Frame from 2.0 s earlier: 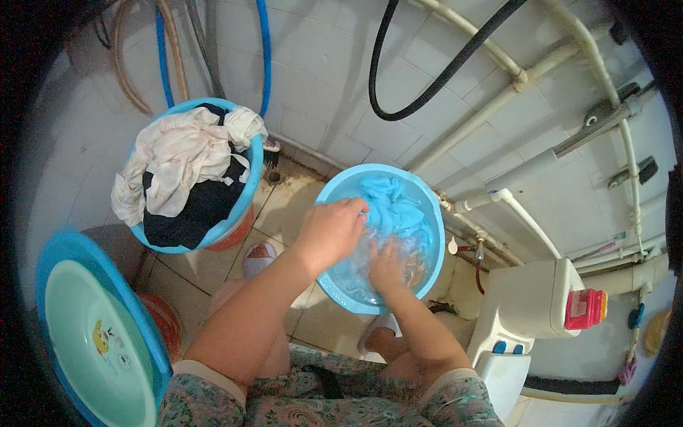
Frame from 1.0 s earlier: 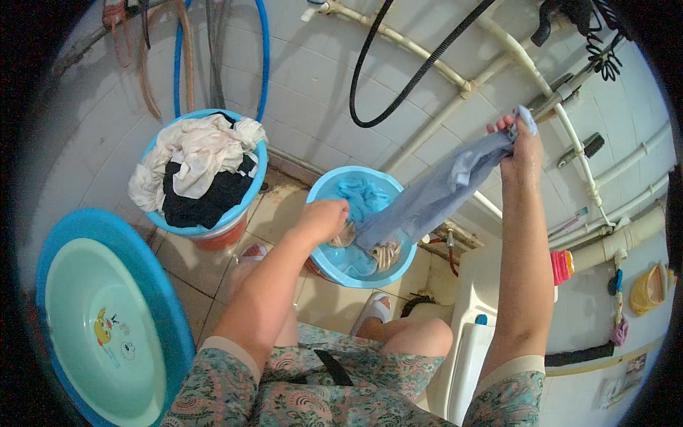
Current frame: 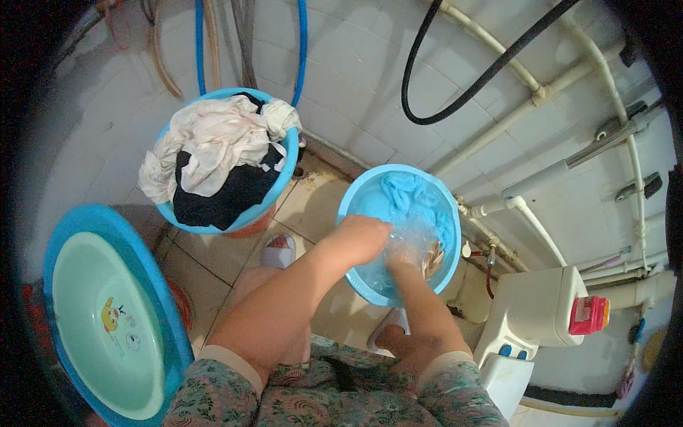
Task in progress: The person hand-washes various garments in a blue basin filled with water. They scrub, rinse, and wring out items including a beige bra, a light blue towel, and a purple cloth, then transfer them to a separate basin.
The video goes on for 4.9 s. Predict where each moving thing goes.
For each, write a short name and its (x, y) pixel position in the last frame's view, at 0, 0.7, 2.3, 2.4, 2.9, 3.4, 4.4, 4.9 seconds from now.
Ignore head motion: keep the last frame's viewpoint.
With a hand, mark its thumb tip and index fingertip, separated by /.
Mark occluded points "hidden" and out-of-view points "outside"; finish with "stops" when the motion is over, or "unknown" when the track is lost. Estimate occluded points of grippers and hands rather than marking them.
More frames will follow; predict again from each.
light purple cloth garment: (409, 241) (536, 212) (494, 218) (485, 218) (400, 245) (402, 236) (432, 231) (432, 231)
beige bra: (431, 259) (431, 259) (431, 259) (431, 259) (431, 259) (431, 259) (386, 246) (409, 257)
left hand: (384, 242)/(380, 236) (376, 240)/(375, 230) (366, 243)/(366, 231) (369, 242)/(366, 232) (371, 247)/(370, 234) (377, 254)/(376, 242) stops
right hand: (389, 252)/(392, 244) (630, 159)/(621, 150) (545, 189)/(537, 195) (530, 190)/(523, 192) (384, 259)/(403, 231) (389, 245)/(393, 240) (411, 267)/(425, 256) (432, 262)/(436, 258)

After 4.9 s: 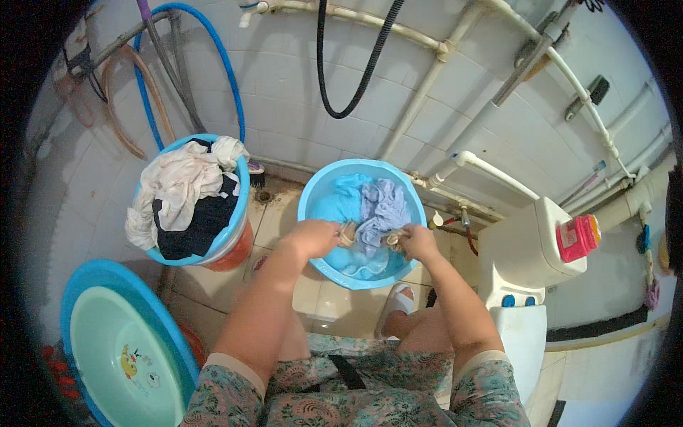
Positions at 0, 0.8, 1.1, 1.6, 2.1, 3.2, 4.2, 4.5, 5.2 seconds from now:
beige bra: (371, 239) (398, 202) (376, 236) (385, 227) (410, 228) (384, 215) (384, 221) (377, 228) (379, 230)
left hand: (339, 240)/(336, 234) (359, 199)/(363, 194) (351, 206)/(355, 204) (374, 195)/(388, 189) (381, 212)/(393, 218) (368, 194)/(373, 183) (367, 198)/(376, 197) (355, 202)/(353, 206) (381, 214)/(379, 210)
right hand: (399, 238)/(402, 234) (452, 189)/(449, 173) (422, 224)/(421, 211) (401, 215)/(375, 220) (433, 211)/(418, 199) (415, 215)/(404, 206) (409, 228)/(400, 210) (403, 227)/(394, 218) (401, 228)/(404, 202)

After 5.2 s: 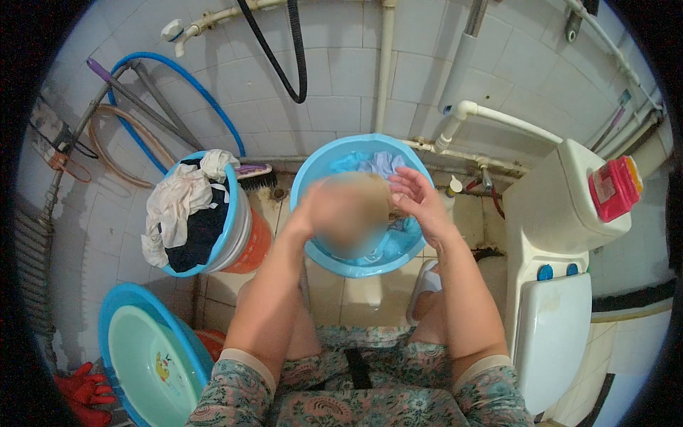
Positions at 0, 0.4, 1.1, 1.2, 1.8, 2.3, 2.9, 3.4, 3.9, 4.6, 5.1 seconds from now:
light purple cloth garment: (384, 165) (384, 165) (384, 165) (384, 165) (384, 165) (384, 165) (384, 165) (384, 165) (384, 165) (383, 195) (385, 196)
beige bra: (357, 211) (339, 191) (396, 193) (386, 219) (377, 239) (388, 178) (364, 205) (319, 186) (181, 184) stops
left hand: (359, 194)/(361, 189) (303, 150)/(333, 147) (314, 175)/(302, 166) (311, 168)/(302, 163) (328, 185)/(324, 172) (341, 177)/(355, 177) (347, 186)/(350, 176) (285, 171)/(287, 161) (178, 190)/(164, 206) (296, 178)/(282, 170) (321, 177)/(320, 164)
right hand: (389, 204)/(393, 173) (358, 253)/(359, 196) (402, 192)/(399, 174) (380, 229)/(371, 206) (368, 232)/(363, 226) (417, 168)/(397, 156) (378, 196)/(375, 180) (362, 185)/(348, 187) (393, 182)/(390, 177) (386, 231)/(381, 214) (399, 192)/(405, 192)

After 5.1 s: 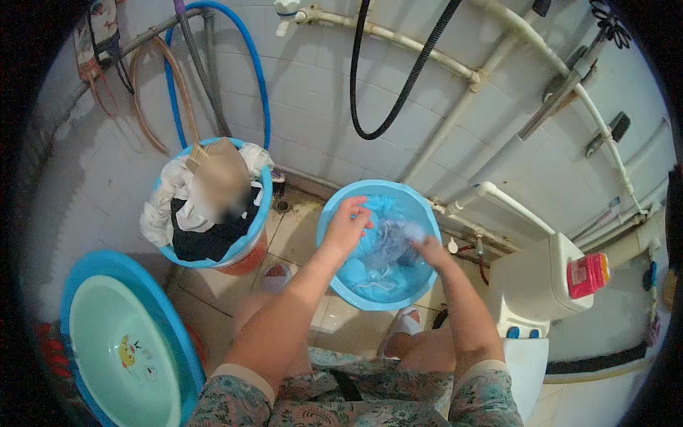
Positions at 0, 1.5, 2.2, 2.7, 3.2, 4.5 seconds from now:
light purple cloth garment: (397, 241) (394, 243) (437, 232) (418, 248) (389, 255) (400, 241)
left hand: (367, 213)/(365, 200) (366, 218)/(367, 205) (396, 257)/(395, 225) (372, 235)/(375, 234) (386, 229)/(382, 219) (328, 178)/(329, 175)
right hand: (412, 242)/(414, 242) (381, 253)/(384, 246) (468, 208)/(464, 207) (448, 235)/(441, 229) (391, 268)/(403, 240) (466, 236)/(463, 229)

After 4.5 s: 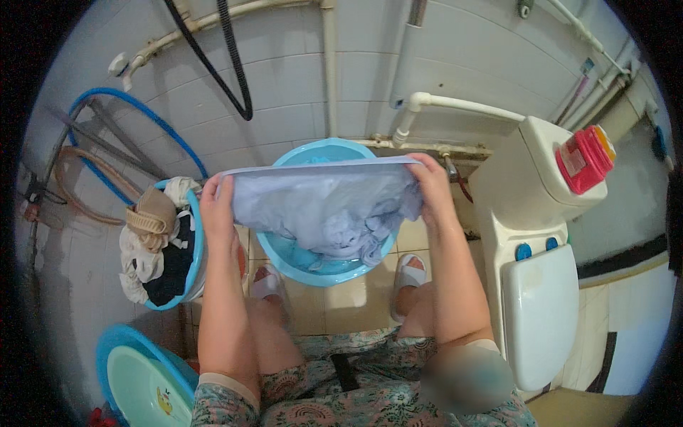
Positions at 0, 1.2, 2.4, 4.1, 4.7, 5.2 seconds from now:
light purple cloth garment: (326, 205) (327, 237) (340, 226) (360, 211) (358, 108) (338, 198)
left hand: (225, 179)/(230, 174) (251, 261)/(268, 262) (287, 201)/(277, 179) (275, 191)/(264, 171) (264, 197)/(246, 178) (270, 195)/(251, 172)
right hand: (405, 165)/(401, 159) (414, 238)/(400, 238) (349, 200)/(349, 192) (356, 216)/(344, 204) outside (347, 205)/(348, 181)

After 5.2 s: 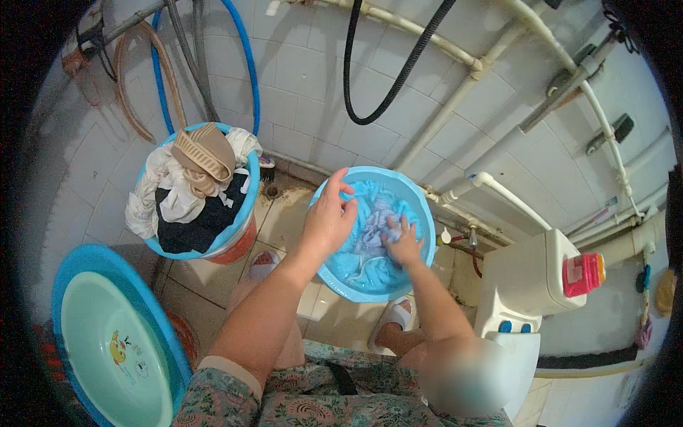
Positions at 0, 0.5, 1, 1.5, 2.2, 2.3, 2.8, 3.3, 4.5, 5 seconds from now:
light purple cloth garment: (380, 226) (389, 246) (425, 226) (456, 194) (382, 247) (383, 247) (410, 232) (449, 198) (436, 215) (424, 212)
left hand: (354, 204)/(344, 173) (366, 211)/(361, 179) (361, 213)/(353, 185) (355, 210)/(350, 184) (352, 257)/(351, 241) (354, 257)/(353, 241) (322, 235)/(319, 221) (328, 239)/(323, 229) (383, 262)/(378, 211) (368, 183)/(381, 180)
right hand: (385, 236)/(394, 216) (366, 244)/(374, 230) (467, 172)/(461, 175) (533, 109)/(531, 112) (366, 246)/(376, 226) (368, 243)/(380, 224) (436, 205)/(432, 211) (537, 114)/(521, 108) (504, 147)/(482, 147) (508, 220)/(499, 214)

